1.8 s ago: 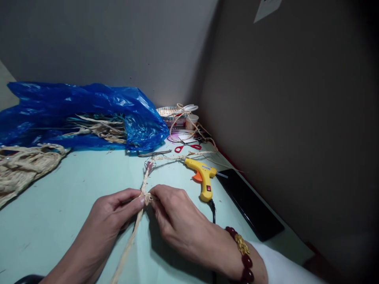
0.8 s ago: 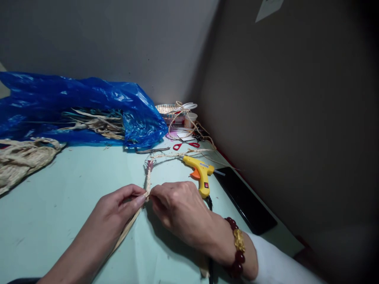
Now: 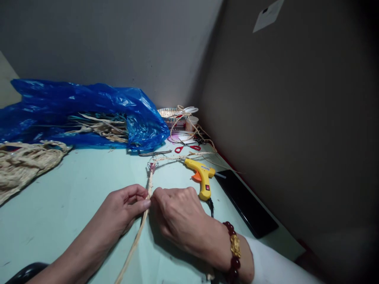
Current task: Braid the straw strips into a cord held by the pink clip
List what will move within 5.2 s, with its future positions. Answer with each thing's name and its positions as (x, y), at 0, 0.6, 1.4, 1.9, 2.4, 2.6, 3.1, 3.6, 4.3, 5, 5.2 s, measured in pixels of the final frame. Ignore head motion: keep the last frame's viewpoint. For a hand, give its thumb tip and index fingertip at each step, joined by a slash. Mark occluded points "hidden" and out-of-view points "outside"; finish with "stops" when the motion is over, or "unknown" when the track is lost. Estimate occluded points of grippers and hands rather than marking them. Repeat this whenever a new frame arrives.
left hand: (156, 201)/(149, 202) (153, 202)/(146, 212) (154, 200)/(149, 202) (156, 206)/(149, 209) (150, 198)/(144, 213) (153, 197)/(148, 210) (151, 220)/(160, 219) (158, 197)/(157, 203) (154, 203)/(147, 216) (155, 201)/(141, 218) (157, 202)/(142, 219)
right hand: (160, 207)/(160, 209) (154, 209)/(156, 219) (148, 200)/(152, 200) (154, 202)/(154, 212) (152, 198)/(149, 214) (152, 197)/(144, 213) (150, 198)/(152, 212) (150, 197)/(149, 213) (158, 208)/(158, 212) (151, 232)/(151, 231) (142, 237)/(150, 232)

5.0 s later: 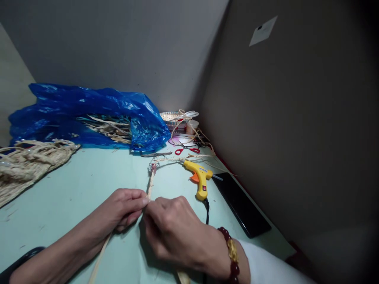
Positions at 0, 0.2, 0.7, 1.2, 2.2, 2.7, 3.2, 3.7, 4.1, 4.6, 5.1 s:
left hand: (155, 198)/(141, 213) (156, 198)/(143, 214) (155, 202)/(153, 218) (156, 203)/(152, 228) (154, 197)/(150, 204) (156, 202)/(150, 203) (158, 206)/(144, 224) (156, 201)/(150, 213) (159, 208)/(151, 219) (153, 208)/(146, 226) (161, 214)/(154, 241)
right hand: (150, 226)/(150, 226) (142, 229)/(149, 226) (149, 201)/(150, 216) (156, 200)/(153, 214) (154, 200)/(142, 203) (158, 204)/(154, 212) (150, 223)/(151, 227) (154, 197)/(157, 205) (147, 208)/(145, 219) (153, 205)/(151, 216) (160, 208)/(169, 222)

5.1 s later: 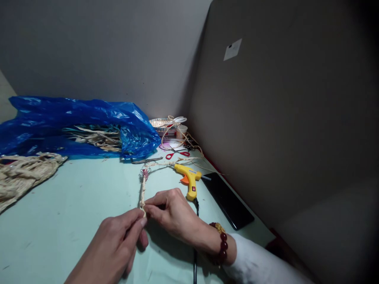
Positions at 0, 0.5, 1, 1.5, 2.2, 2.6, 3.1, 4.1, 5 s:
braided straw cord: (143, 190) (143, 186) (142, 187) (142, 191) (144, 190) (142, 191) (137, 189) (138, 179) (134, 182)
pink binder clip: (146, 174) (146, 174) (146, 174) (146, 174) (146, 174) (146, 174) (140, 173) (149, 165) (151, 172)
left hand: (152, 216)/(146, 243) (152, 228)/(155, 237) (150, 206)/(146, 211) (145, 210)/(139, 229) (151, 208)/(141, 223) (146, 210)/(132, 225) (140, 208)/(129, 221) (130, 194)/(121, 209) (122, 193)/(116, 206)
right hand: (151, 210)/(160, 223) (143, 205)/(141, 214) (146, 206)/(135, 217) (151, 212)/(159, 222) (146, 232)/(142, 226) (164, 174)/(160, 180) (142, 171)/(143, 176) (152, 166)/(148, 165) (161, 170)/(152, 172)

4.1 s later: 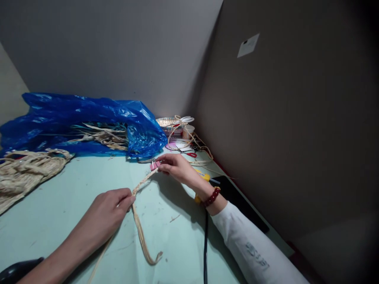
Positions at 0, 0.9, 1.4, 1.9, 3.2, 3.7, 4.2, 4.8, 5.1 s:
braided straw cord: (144, 180) (140, 183) (143, 186) (146, 190) (133, 176) (130, 176) (131, 174) (145, 164) (146, 164)
pink binder clip: (155, 166) (157, 172) (157, 172) (153, 175) (149, 172) (144, 169) (146, 168) (145, 171) (144, 172)
left hand: (136, 195)/(127, 211) (127, 193)/(121, 207) unknown
right hand: (159, 167)/(154, 165) (167, 171)/(158, 173) (172, 170)/(168, 173) (170, 166)/(167, 166) (158, 173)/(154, 173) (148, 170)/(149, 167) (146, 170)/(149, 169) (151, 172)/(149, 169) (151, 173)/(148, 170)

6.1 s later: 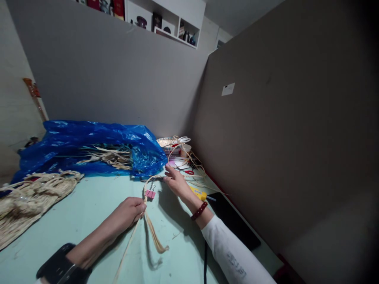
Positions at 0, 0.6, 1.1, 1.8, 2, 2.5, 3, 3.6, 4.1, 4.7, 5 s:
short straw strip: hidden hidden hidden hidden hidden hidden hidden hidden (114, 138) (133, 170) (132, 189)
left hand: (151, 204)/(138, 213) (155, 205)/(146, 215) (155, 211)/(147, 221) (151, 205)/(146, 212) (152, 207)/(145, 214) (147, 207)/(142, 216) (114, 166)/(110, 174) (114, 155)/(112, 150) (109, 144)/(111, 147) (128, 182)/(126, 187) (140, 195)/(138, 196)
right hand: (165, 179)/(161, 170) (155, 211)/(151, 218) (153, 208)/(153, 216) (154, 207)/(159, 215) (150, 205)/(157, 214) (153, 208)/(150, 216) (155, 209)/(148, 217) (152, 209)/(146, 215) (154, 209)/(147, 218) stops

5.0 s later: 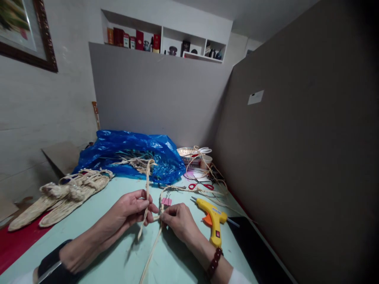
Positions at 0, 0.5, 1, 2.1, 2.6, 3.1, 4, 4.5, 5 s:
long wide straw strip: hidden hidden hidden hidden (137, 147) (116, 151) (132, 160) (132, 232) (136, 239)
left hand: (153, 200)/(152, 201) (150, 197)/(149, 208) (137, 167)/(136, 163) (137, 158)/(136, 153) (136, 146)/(133, 141) (140, 154)/(140, 150) (140, 137)/(143, 135) (147, 198)/(152, 195) (151, 203)/(152, 204)
right hand: (164, 218)/(160, 227) (164, 218)/(159, 227) (165, 218)/(159, 225) (165, 218)/(160, 224) (165, 218)/(161, 223) (166, 218)/(160, 223) (166, 217)/(161, 225) (164, 213)/(163, 221) (163, 217)/(163, 209)

